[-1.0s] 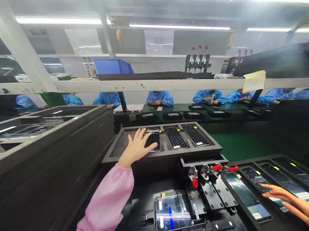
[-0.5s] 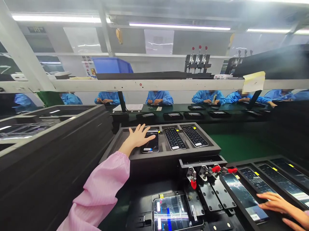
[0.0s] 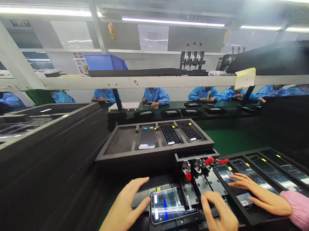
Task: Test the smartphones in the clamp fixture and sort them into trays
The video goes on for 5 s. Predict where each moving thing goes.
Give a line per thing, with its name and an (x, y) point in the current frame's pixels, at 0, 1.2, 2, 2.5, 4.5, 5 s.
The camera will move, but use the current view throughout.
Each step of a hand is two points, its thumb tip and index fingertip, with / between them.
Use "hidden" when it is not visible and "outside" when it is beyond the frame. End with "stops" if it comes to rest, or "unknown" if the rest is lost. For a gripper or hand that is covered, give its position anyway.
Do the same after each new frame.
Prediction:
smartphone with yellow sticker: (168, 205) (168, 205) (168, 206) (177, 205) stops
black sliding phone holder: (172, 208) (172, 208) (173, 210) (184, 208) stops
red-handled toggle clamp: (187, 171) (188, 172) (188, 162) stops
left hand: (146, 199)/(148, 182) (147, 213)/(151, 203) (149, 212)/(154, 205) (161, 208)/(166, 194) (151, 175)/(161, 158) (152, 209)/(157, 191)
right hand: (218, 192)/(213, 189) (187, 177)/(189, 166) (203, 170)/(208, 161) (213, 176)/(208, 170) unknown

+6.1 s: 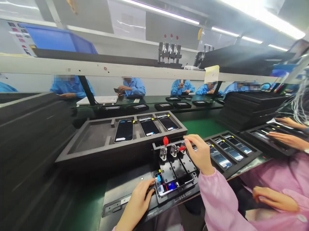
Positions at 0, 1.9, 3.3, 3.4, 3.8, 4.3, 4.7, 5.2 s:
smartphone with yellow sticker: (166, 185) (162, 182) (162, 182) (162, 182) (159, 186) (114, 207) (118, 205) (110, 210)
black sliding phone holder: (172, 186) hidden (172, 187) (172, 187) (166, 188) (115, 211) (111, 214) (111, 214)
red-handled toggle clamp: (184, 148) (184, 155) (184, 152) (185, 152) (189, 147) stops
left hand: (151, 189)/(156, 181) (139, 123)/(142, 118) (150, 196)/(155, 183) (151, 193)/(157, 181) (143, 193)/(150, 182) (79, 218)/(83, 203) (79, 216)/(82, 201) (77, 218)/(81, 202)
right hand: (188, 142)/(186, 139) (164, 112)/(162, 115) (182, 154)/(187, 155) (182, 154)/(187, 155) (194, 159)/(202, 150) (133, 200)/(134, 195) (142, 192)/(131, 178) (114, 223)/(109, 184)

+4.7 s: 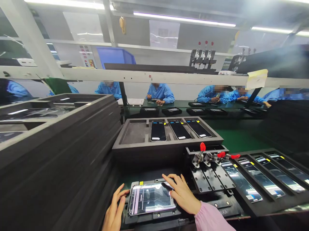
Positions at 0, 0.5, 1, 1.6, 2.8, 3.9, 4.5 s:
smartphone with yellow sticker: (152, 198) (146, 200) (137, 151) (135, 132) stops
smartphone with yellow sticker: (158, 131) (158, 131) (158, 131) hidden (152, 199) (178, 194) (176, 194)
black sliding phone holder: (154, 201) (154, 201) (154, 201) (154, 201) (154, 201) (183, 198) (181, 197)
red-handled toggle clamp: (200, 155) (200, 155) (200, 155) (200, 155) (200, 155) (202, 154) (197, 162)
left hand: (123, 197)/(123, 185) (122, 198)/(123, 185) (122, 199)/(122, 186) (122, 198)/(123, 186) (138, 186)/(143, 175) (174, 194)/(177, 199) (164, 188)/(165, 191)
right hand: (173, 193)/(163, 176) (153, 213)/(148, 176) (130, 146)/(141, 127) (133, 123)/(146, 113) (166, 211)/(154, 178) (200, 155)/(200, 140) (201, 191)/(204, 171)

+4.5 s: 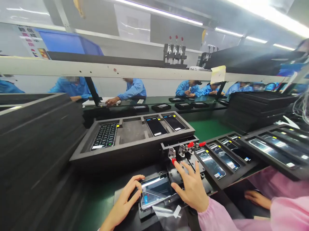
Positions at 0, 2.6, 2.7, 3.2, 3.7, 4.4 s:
left hand: (140, 190)/(142, 193) (141, 182)/(145, 172) (141, 182)/(145, 173) (142, 182)/(145, 173) (141, 182)/(145, 173) (141, 207)/(141, 176)
right hand: (175, 184)/(176, 164) (207, 157)/(207, 157) (207, 157)/(205, 158) (234, 159)/(231, 151) (173, 162)/(173, 160) (171, 161)/(174, 162)

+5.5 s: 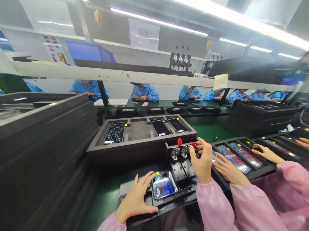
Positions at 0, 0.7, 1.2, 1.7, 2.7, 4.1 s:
smartphone with yellow sticker: (164, 186) (173, 180) stops
black sliding phone holder: (170, 188) (179, 182) stops
red-handled toggle clamp: (199, 146) (199, 146) (199, 146) (199, 146) (199, 146) (195, 152)
left hand: (156, 211)/(157, 175) (160, 196)/(159, 168) (155, 123)/(155, 121) (148, 126)/(152, 117) (153, 191)/(149, 166) (173, 202)/(171, 175)
right hand: (192, 148)/(197, 139) (197, 170)/(193, 163) unknown

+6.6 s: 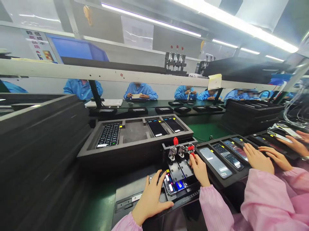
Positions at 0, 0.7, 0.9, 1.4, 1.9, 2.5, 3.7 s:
smartphone with yellow sticker: (174, 184) (174, 184) (172, 185) (127, 201) (128, 203) (124, 204) (135, 132)
black sliding phone holder: (180, 186) (180, 186) (178, 187) (130, 205) stops
left hand: (173, 205)/(166, 172) (170, 205)/(167, 173) (163, 208)/(162, 175) (100, 209)/(106, 187) (97, 207)/(105, 188) stops

